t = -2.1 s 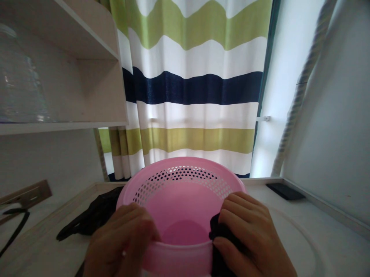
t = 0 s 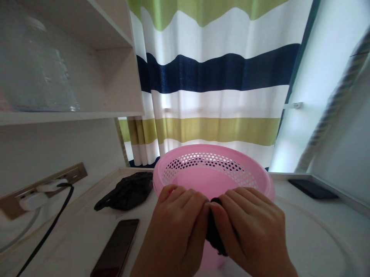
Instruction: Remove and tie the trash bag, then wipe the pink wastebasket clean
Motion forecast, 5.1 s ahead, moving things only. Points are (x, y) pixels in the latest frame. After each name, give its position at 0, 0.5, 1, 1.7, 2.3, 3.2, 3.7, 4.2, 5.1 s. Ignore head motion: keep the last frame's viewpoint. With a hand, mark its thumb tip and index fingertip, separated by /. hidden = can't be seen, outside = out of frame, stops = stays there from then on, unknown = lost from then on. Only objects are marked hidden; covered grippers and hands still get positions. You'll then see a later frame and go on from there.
pink wastebasket: (209, 195) (210, 213) (204, 212) (212, 199) (207, 205) (206, 192) (199, 212) (201, 212) (200, 216)
black cleaning cloth: (214, 226) (257, 227) (246, 231) (228, 221) (223, 227) (213, 217) (250, 229) (236, 234) (256, 229)
left hand: (206, 208)/(207, 224) (155, 177)/(162, 179) (189, 194)/(193, 200) (204, 209)/(214, 201) (167, 190)/(171, 174) (201, 218)/(210, 200) (145, 180)/(151, 194) (171, 222)/(179, 221) (146, 181)/(157, 204)
right hand: (213, 203)/(220, 223) (256, 204)/(257, 222) (242, 209)/(241, 224) (227, 198)/(231, 211) (223, 203)/(228, 218) (212, 197)/(217, 208) (246, 207)/(245, 220) (232, 212)/(242, 232) (253, 210)/(250, 227)

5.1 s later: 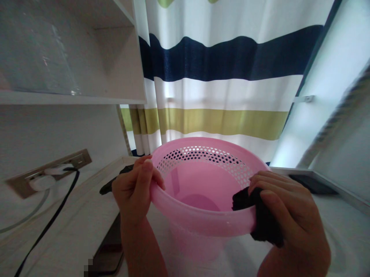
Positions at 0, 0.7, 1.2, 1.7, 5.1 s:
pink wastebasket: (204, 200) (203, 181) (208, 193) (206, 199) (197, 187)
black cleaning cloth: (260, 215) (237, 217) (245, 223) (256, 219) hidden
left hand: (150, 165)/(161, 187) (255, 230)/(237, 188) (201, 189)/(202, 202) (149, 160)/(162, 172) (217, 214)/(223, 222)
right hand: (259, 197)/(253, 213) (238, 213)/(236, 221) (247, 202)/(249, 220) (253, 199)/(262, 218) unknown

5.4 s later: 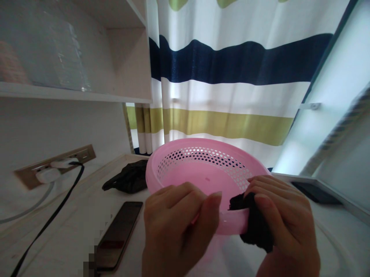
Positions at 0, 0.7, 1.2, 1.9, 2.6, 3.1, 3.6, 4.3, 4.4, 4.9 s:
pink wastebasket: (207, 189) (208, 193) (203, 197) (206, 198) (208, 197) (223, 226) (221, 199) (224, 197) stops
black cleaning cloth: hidden (244, 219) (261, 208) (268, 189) (273, 221) outside (230, 237) (212, 187) (209, 188) (211, 192)
left hand: (210, 199)/(213, 219) (213, 246)/(205, 211) (161, 187)/(176, 207) (130, 168)/(142, 186) (163, 164)/(171, 160) (169, 244)/(170, 215) (190, 218)/(183, 202) (195, 227)/(192, 205) (194, 226)/(192, 205) (196, 226)/(194, 203)

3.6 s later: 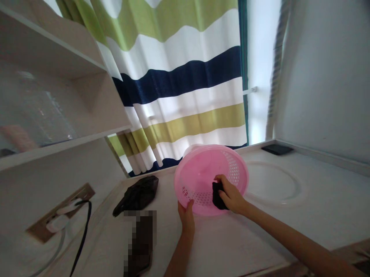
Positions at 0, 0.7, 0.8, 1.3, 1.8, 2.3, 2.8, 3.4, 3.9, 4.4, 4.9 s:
black cleaning cloth: (218, 195) (204, 174) (202, 176) (204, 179) (195, 182) (208, 210) (206, 206) (207, 205) (186, 179) (183, 176) (191, 191)
left hand: (192, 199)/(184, 192) (197, 204)/(191, 191) (197, 203)/(191, 191) (198, 204)/(193, 190) (198, 202)/(191, 188) (195, 202)/(192, 191) stops
right hand: (219, 190)/(215, 180) (204, 179)/(207, 174) (204, 179)/(203, 174) (203, 182)/(202, 180) (198, 186)/(193, 180) (209, 212)/(206, 212) (204, 210)/(202, 212) (199, 206)/(202, 208) (183, 171)/(184, 166) (182, 169)/(183, 169) (188, 184)/(188, 184)

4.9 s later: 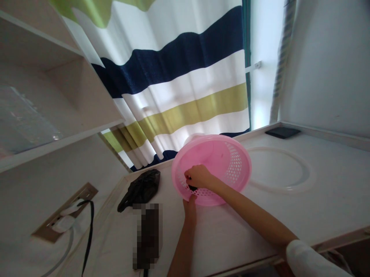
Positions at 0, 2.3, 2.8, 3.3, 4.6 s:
black cleaning cloth: (192, 185) (203, 173) (207, 182) (210, 201) (206, 176)
left hand: (195, 195)/(191, 184) (202, 195)/(194, 186) (202, 191)/(191, 180) unknown
right hand: (188, 179)/(189, 178) (206, 175)/(202, 173) (213, 184)/(202, 182) (216, 200)/(206, 203) (207, 179)/(206, 174)

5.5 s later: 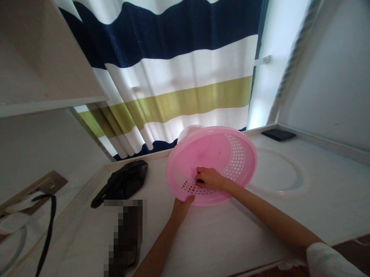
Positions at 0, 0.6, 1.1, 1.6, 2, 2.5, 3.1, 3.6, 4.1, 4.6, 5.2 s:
black cleaning cloth: (199, 179) (201, 174) (200, 179) (200, 174) (219, 183) (229, 193) (228, 194) (228, 193) (212, 183) (206, 170) (203, 178)
right hand: (197, 184)/(199, 182) (200, 177)/(200, 177) (199, 182)/(199, 182) (199, 179)/(200, 177) (209, 182)/(209, 182) (220, 202)/(217, 200) (220, 203)/(215, 195) (221, 199)/(217, 203) (216, 197)/(205, 185) (210, 171)/(201, 170) (207, 179)/(199, 177)

